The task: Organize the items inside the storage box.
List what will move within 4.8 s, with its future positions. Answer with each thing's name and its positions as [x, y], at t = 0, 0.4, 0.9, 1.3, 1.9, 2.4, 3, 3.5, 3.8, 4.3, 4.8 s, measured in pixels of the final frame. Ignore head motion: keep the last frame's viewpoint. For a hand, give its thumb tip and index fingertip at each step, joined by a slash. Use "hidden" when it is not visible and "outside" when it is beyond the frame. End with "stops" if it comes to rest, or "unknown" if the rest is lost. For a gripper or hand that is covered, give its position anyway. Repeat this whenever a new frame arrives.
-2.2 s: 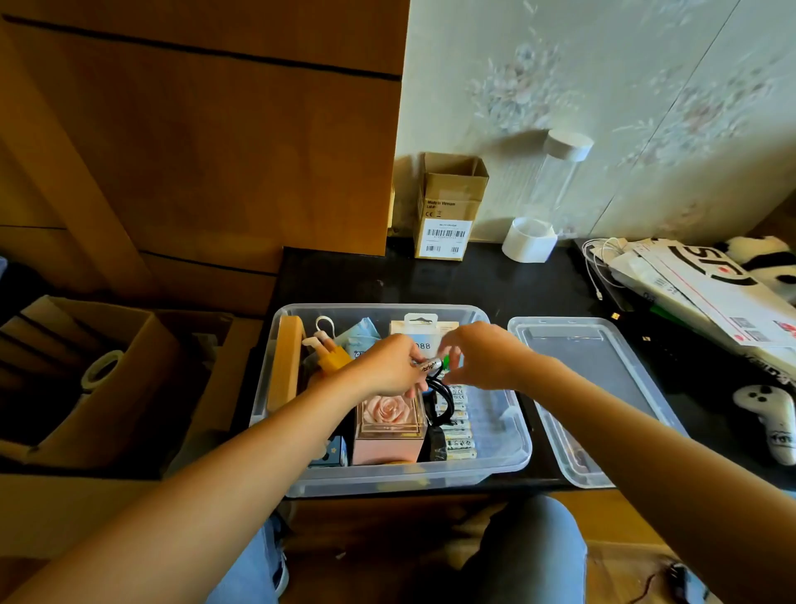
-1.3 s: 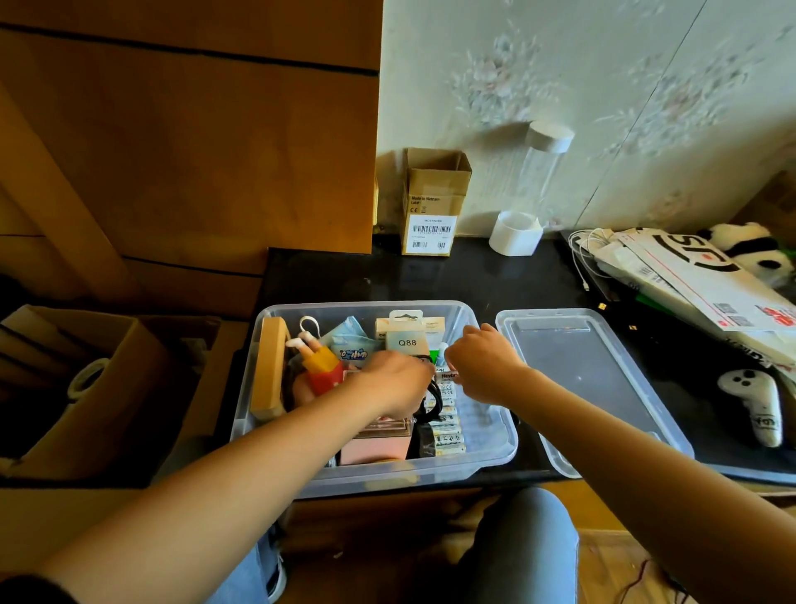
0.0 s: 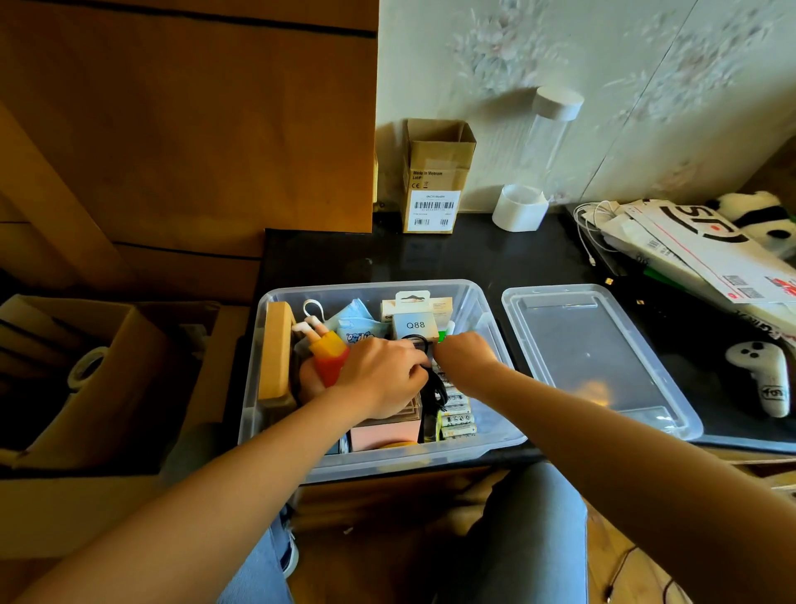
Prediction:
Shin-chan figurine: [327, 357] [327, 357] [327, 357] [327, 357] [320, 376] [376, 326] [374, 328] [373, 328] [374, 328] [359, 322] [349, 325]
wooden picture frame: [276, 352] [276, 352] [276, 352] [281, 357] [287, 352] [288, 354] [284, 363] [284, 409] stops
pink rose box: [386, 422] [386, 422] [384, 407] [386, 409] [370, 400] stops
blue panda box: [317, 438] [317, 438] [317, 438] [317, 438] [317, 438] [317, 438] [317, 438] [317, 438] [310, 396] [287, 323] [267, 396]
left hand: [426, 355]/[434, 355] [424, 354]/[425, 361] [351, 390]/[347, 334] [306, 372]/[298, 321] [318, 362]/[291, 314] [309, 353]/[290, 303] [315, 345]/[306, 314] [325, 442]/[326, 406] [330, 405]/[309, 394] [312, 315]/[288, 292] [333, 343]/[347, 296]
right hand: [444, 360]/[440, 344] [451, 377]/[440, 371] [387, 399]/[377, 352] [380, 417]/[378, 344] [307, 336]/[324, 343] [410, 281]/[413, 290] [403, 290]/[413, 265] [399, 296]/[413, 265] [400, 298]/[407, 274] [394, 298]/[388, 304] [388, 327]/[391, 323]

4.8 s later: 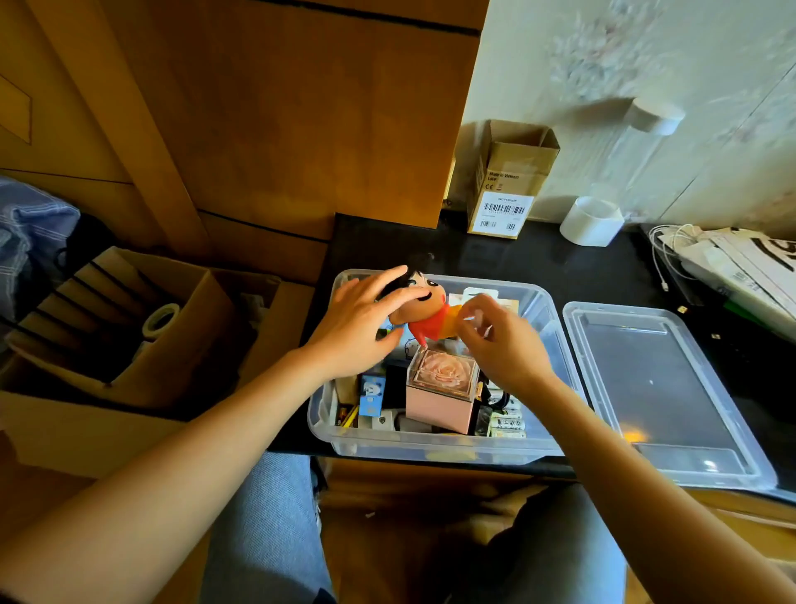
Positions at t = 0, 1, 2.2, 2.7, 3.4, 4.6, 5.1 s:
Shin-chan figurine: [425, 311] [425, 312] [415, 324] [414, 320] [411, 321] [419, 327] [419, 328]
small battery: hidden hidden [346, 419] [364, 410] [395, 395] hidden hidden
left hand: [400, 327]/[421, 284] [392, 313]/[412, 284] [372, 313]/[404, 295] [369, 313]/[403, 296] [374, 320]/[401, 290] [416, 307]/[409, 290] [415, 306]/[407, 290]
right hand: [457, 319]/[459, 316] [350, 404]/[330, 417] [350, 413]/[347, 410] [353, 401]/[343, 392] [375, 411]/[367, 398] [503, 363]/[505, 355] [503, 359]/[500, 350]

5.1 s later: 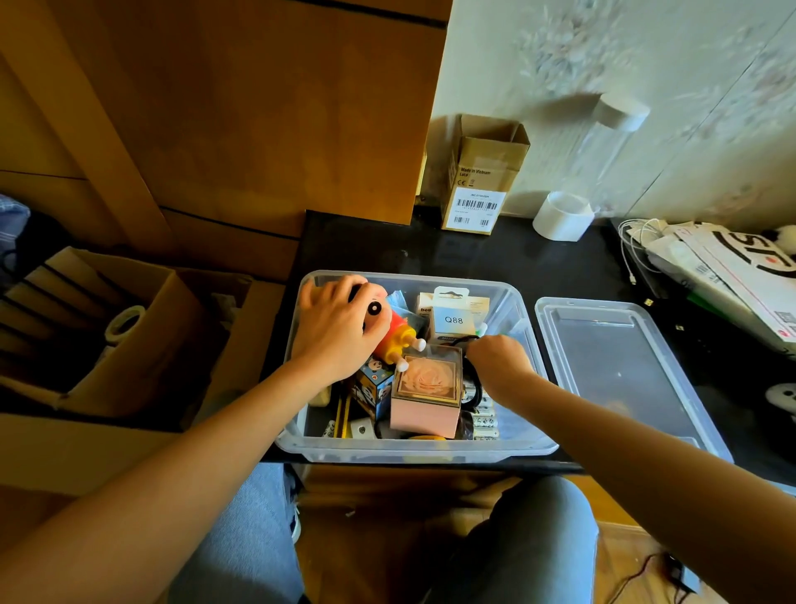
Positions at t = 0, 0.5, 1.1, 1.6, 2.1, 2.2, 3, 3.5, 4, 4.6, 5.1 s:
Shin-chan figurine: [388, 330] [388, 330] [387, 329] [385, 326] [384, 329] [385, 329] [386, 327] [384, 325] [361, 316] stops
pink rose box: [428, 391] [428, 391] [428, 391] [428, 391] [428, 391] [428, 391] [428, 391] [428, 391] [428, 407] [397, 411] [397, 409]
small battery: [330, 430] [330, 430] [330, 430] [330, 430] [327, 430] [327, 430] [323, 430] [429, 337] [490, 363] [480, 352] [481, 353]
left hand: [383, 308]/[376, 291] [382, 309]/[376, 292] [382, 310]/[376, 293] [384, 308]/[383, 292] [361, 307]/[377, 288] [361, 305]/[377, 288] [361, 304]/[376, 287] [358, 304]/[372, 286] [463, 377]/[464, 362] [451, 381]/[426, 374] [459, 374]/[488, 358]
right hand: [475, 358]/[472, 348] [475, 359]/[473, 351] [476, 361]/[474, 349] [440, 372]/[441, 369] [321, 425]/[309, 419] [323, 429]/[318, 424] [312, 430]/[311, 417] [421, 339]/[423, 327] [481, 363]/[482, 348] [490, 359]/[483, 342] [487, 357]/[481, 337]

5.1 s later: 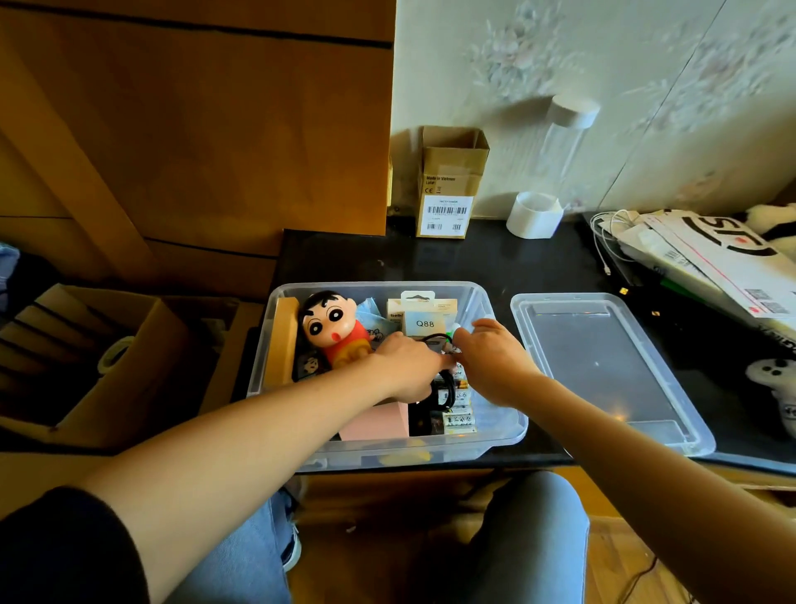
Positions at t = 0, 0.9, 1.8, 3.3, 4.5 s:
Shin-chan figurine: [336, 329] [336, 329] [336, 329] [327, 313] [321, 332]
coiled black cable: [440, 380] [418, 377] [416, 381] [431, 391] [431, 391]
left hand: [430, 373]/[460, 356] [407, 366]/[423, 371] [408, 365]/[426, 372] [374, 342]/[386, 342] [309, 342]/[276, 315]
right hand: [459, 355]/[453, 336] [458, 381]/[457, 377] [458, 375]/[448, 370] [435, 387]/[444, 395] [423, 370]/[439, 384]

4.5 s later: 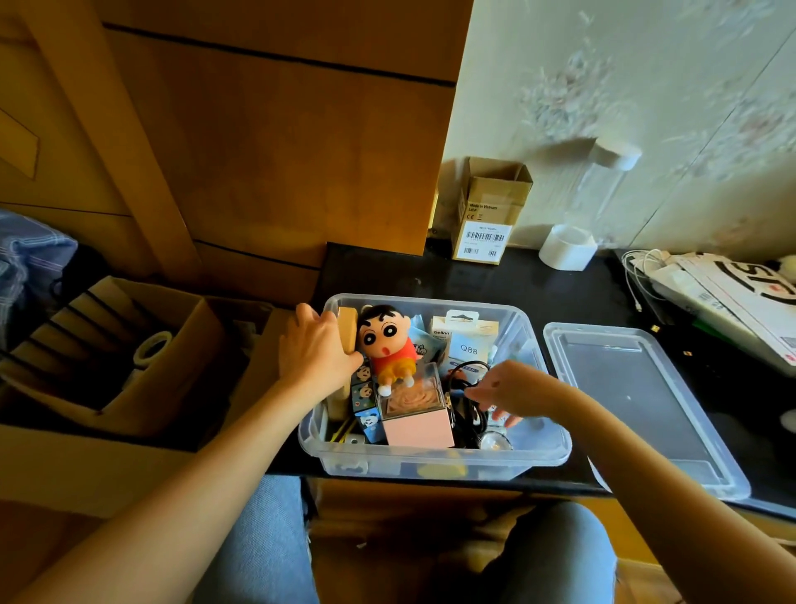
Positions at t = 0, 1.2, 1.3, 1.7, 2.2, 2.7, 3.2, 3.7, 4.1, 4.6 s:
wooden picture frame: [343, 355] [425, 317] [446, 330] [491, 341] [522, 353] stops
pink rose box: [415, 410] [415, 410] [415, 410] [415, 410] [438, 420] [443, 394] [443, 394] [439, 413] [437, 416] [422, 322]
yellow tape measure: [442, 469] [442, 469] [442, 469] [442, 469] [442, 469] [437, 460] [395, 352] [342, 350] stops
left hand: [361, 350]/[331, 321] [394, 283]/[403, 283] [415, 301]/[423, 309] [480, 360]/[506, 371] [448, 419]/[438, 420] [464, 414]/[454, 419] [409, 358]/[387, 357] [440, 390]/[447, 353] [447, 431]/[454, 369] [435, 337]/[436, 272]
right hand: [467, 386]/[480, 401] [469, 344]/[485, 300] [477, 348]/[496, 281] [505, 341]/[489, 303] [538, 338]/[544, 323] [529, 327]/[547, 326] [538, 323]/[557, 324] [529, 327]/[548, 327] [534, 327]/[554, 327] [537, 327]/[553, 328]

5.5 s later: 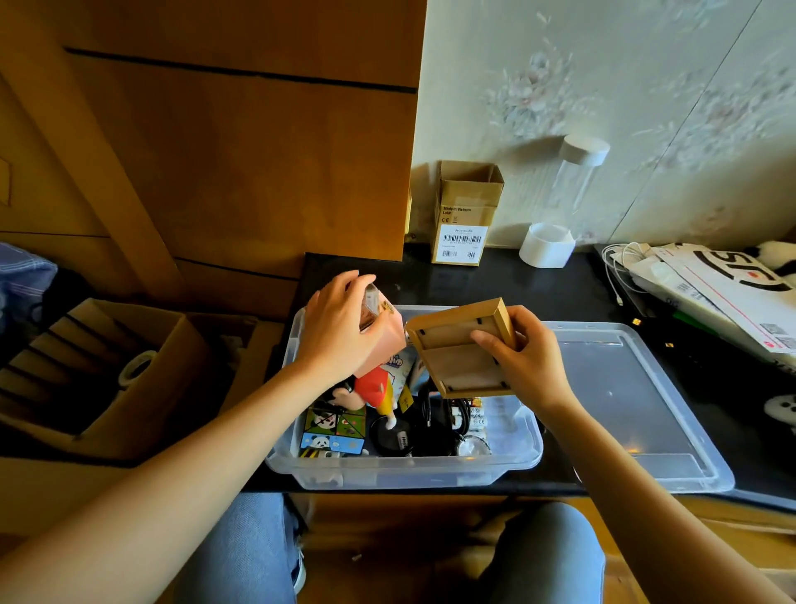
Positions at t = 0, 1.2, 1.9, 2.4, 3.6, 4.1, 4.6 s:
wooden picture frame: [463, 350] [522, 334] [469, 348] [484, 351] [477, 353] [445, 394] [445, 415]
pink rose box: [379, 331] [361, 326] stops
coiled black cable: [444, 415] [438, 393] [318, 396] stops
black round cap: [392, 440] [392, 440] [422, 429] [444, 421] [482, 419] hidden hidden
left hand: [381, 311]/[371, 277] [419, 376]/[442, 370] [429, 430]/[429, 427] [443, 442]/[432, 418] [407, 436]/[421, 434] [387, 394]/[390, 396] [393, 441]/[395, 440]
right hand: [474, 328]/[485, 321] [542, 315]/[552, 312] [486, 329]/[497, 319] [500, 334]/[510, 325] [492, 338]/[500, 326] [452, 371]/[450, 357] [451, 402]/[436, 384]

